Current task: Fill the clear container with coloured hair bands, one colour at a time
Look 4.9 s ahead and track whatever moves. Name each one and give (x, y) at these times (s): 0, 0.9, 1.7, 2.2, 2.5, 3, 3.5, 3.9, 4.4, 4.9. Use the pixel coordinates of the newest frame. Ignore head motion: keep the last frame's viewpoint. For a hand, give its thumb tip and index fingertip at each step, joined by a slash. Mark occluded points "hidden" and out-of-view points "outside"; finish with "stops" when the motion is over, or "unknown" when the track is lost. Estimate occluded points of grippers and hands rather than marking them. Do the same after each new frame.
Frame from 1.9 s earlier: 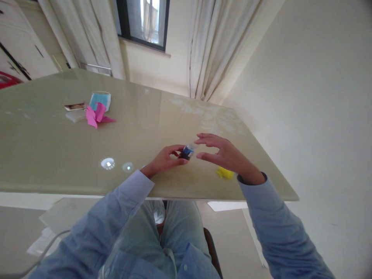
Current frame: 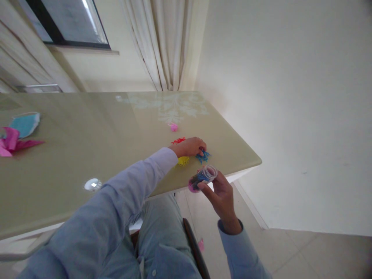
clear container with pink base: (202, 178) (183, 171) (125, 170) stops
bunch of blue hair bands: (202, 152) (186, 138) (103, 153) (107, 160) (114, 164) (115, 162) (118, 158) (117, 156) (117, 155) (113, 154)
left hand: (201, 154)/(204, 155) (190, 137)/(187, 135) (105, 148)/(105, 148) (97, 157)/(111, 158) (104, 162)/(113, 167) (107, 155)/(116, 161) (115, 152)/(121, 153) (114, 145)/(118, 149) (118, 143)/(123, 147) (117, 143)/(117, 143)
right hand: (199, 184)/(202, 170) (178, 177)/(182, 163) (120, 178)/(124, 162) (120, 176)/(124, 161) (118, 176)/(122, 161) (119, 174)/(124, 160) stops

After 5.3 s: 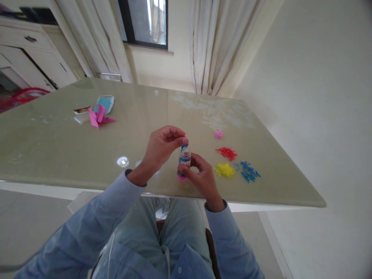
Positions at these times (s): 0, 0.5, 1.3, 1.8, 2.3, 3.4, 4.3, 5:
clear container with pink base: (184, 164) (185, 164) (185, 165) (185, 164) (189, 159) (186, 156) (178, 148) (179, 146)
bunch of blue hair bands: (184, 148) (187, 150) (187, 152) (188, 153) (189, 156) hidden hidden hidden
left hand: (192, 140)/(183, 135) (190, 143)/(185, 142) (189, 143)/(188, 143) (191, 145)/(186, 144) (182, 142)/(183, 140) (189, 170)/(189, 157) (186, 161)/(181, 151) (186, 160)/(181, 150)
right hand: (180, 166)/(182, 156) (180, 166)/(183, 155) (180, 167)/(183, 156) (181, 167)/(183, 156) (182, 167)/(187, 154) (207, 170)/(211, 153) (248, 168)/(245, 162) (249, 167)/(245, 167)

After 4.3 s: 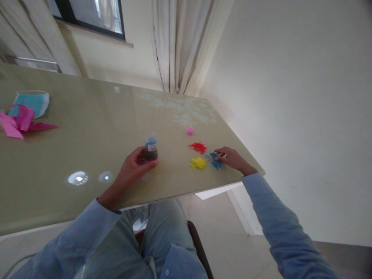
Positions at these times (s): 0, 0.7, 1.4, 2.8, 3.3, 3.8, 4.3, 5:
clear container with pink base: (151, 150) (150, 148) (151, 148) (146, 157) stops
bunch of blue hair bands: (215, 156) (214, 156) (219, 147) (154, 142) (150, 141) (150, 144) (153, 145) (154, 144)
left hand: (160, 163)/(154, 153) (160, 161)/(153, 152) (160, 161)/(154, 153) (147, 170)/(146, 154) stops
right hand: (216, 158)/(213, 153) (217, 157)/(213, 158) (220, 147)/(220, 145) (157, 142)/(154, 139) (153, 143)/(149, 143) (154, 144)/(149, 144) (155, 144)/(152, 144) (157, 143)/(154, 144)

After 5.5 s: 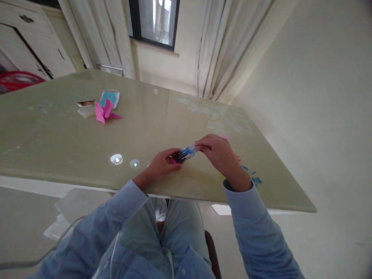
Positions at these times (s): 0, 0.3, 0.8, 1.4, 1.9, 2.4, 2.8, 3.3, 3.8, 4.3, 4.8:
clear container with pink base: (183, 155) (183, 154) (183, 155) (184, 155) (185, 155) (187, 157) (188, 159) (189, 162) (191, 162) (188, 157) (186, 157)
bunch of blue hair bands: (193, 148) (194, 146) (194, 146) (195, 148) (195, 149) (196, 154) (197, 159) (200, 161) (201, 161) (198, 154) (196, 154)
left hand: (183, 166)/(182, 152) (184, 167)/(183, 152) (183, 166)/(183, 152) (183, 167)/(182, 152) (183, 167)/(183, 152) (184, 169)/(184, 153) (184, 168)/(185, 155) (184, 171)/(187, 157) (185, 173)/(189, 157) (184, 168)/(186, 154) (184, 168)/(185, 153)
right hand: (197, 146)/(194, 148) (197, 143)/(195, 144) (200, 141)/(196, 140) (197, 142)/(193, 142) (198, 145)/(195, 145) (198, 149)/(193, 147) (191, 156)/(186, 154) (191, 157)/(183, 154) (194, 152)/(190, 152) (206, 151)/(200, 150) (210, 154)/(199, 150)

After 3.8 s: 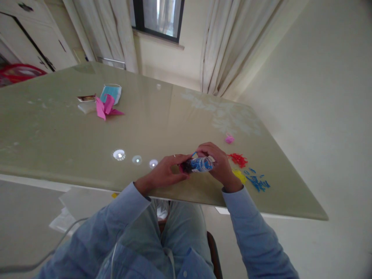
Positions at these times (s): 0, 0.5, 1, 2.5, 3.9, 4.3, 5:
clear container with pink base: (196, 164) (193, 159) (191, 159) (189, 159) (197, 156) (202, 156) (205, 156)
bunch of blue hair bands: (207, 164) (204, 156) (202, 156) (193, 158) hidden hidden hidden
left hand: (190, 176)/(194, 158) (189, 170)/(190, 154) (188, 170)/(190, 154) (189, 171)/(190, 155) (259, 184)/(263, 173) (249, 170)/(247, 171) (252, 170)/(247, 169)
right hand: (200, 153)/(195, 153) (215, 154)/(207, 152) (219, 158)/(207, 153) (204, 165)/(200, 155) (193, 160)/(195, 148) (199, 157)/(200, 148) (203, 157)/(202, 151)

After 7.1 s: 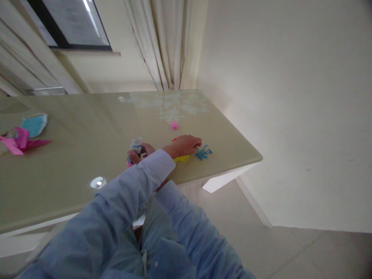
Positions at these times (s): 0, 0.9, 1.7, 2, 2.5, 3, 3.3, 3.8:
bunch of blue hair bands: hidden hidden hidden (201, 151) (203, 149) (204, 148) (206, 143) (194, 132)
left hand: (195, 147)/(198, 148) (194, 143)/(197, 144) (200, 146)/(203, 145) (201, 159)/(204, 149) (200, 151)/(203, 151) (201, 147)/(203, 148) (205, 144)/(206, 141) (195, 132)/(193, 127)
right hand: (125, 152)/(133, 147) (130, 151)/(135, 147) (127, 150)/(134, 147) (125, 151)/(133, 148) (127, 149)/(134, 146) (127, 149)/(134, 146) (127, 150)/(133, 147) (134, 157)/(135, 155)

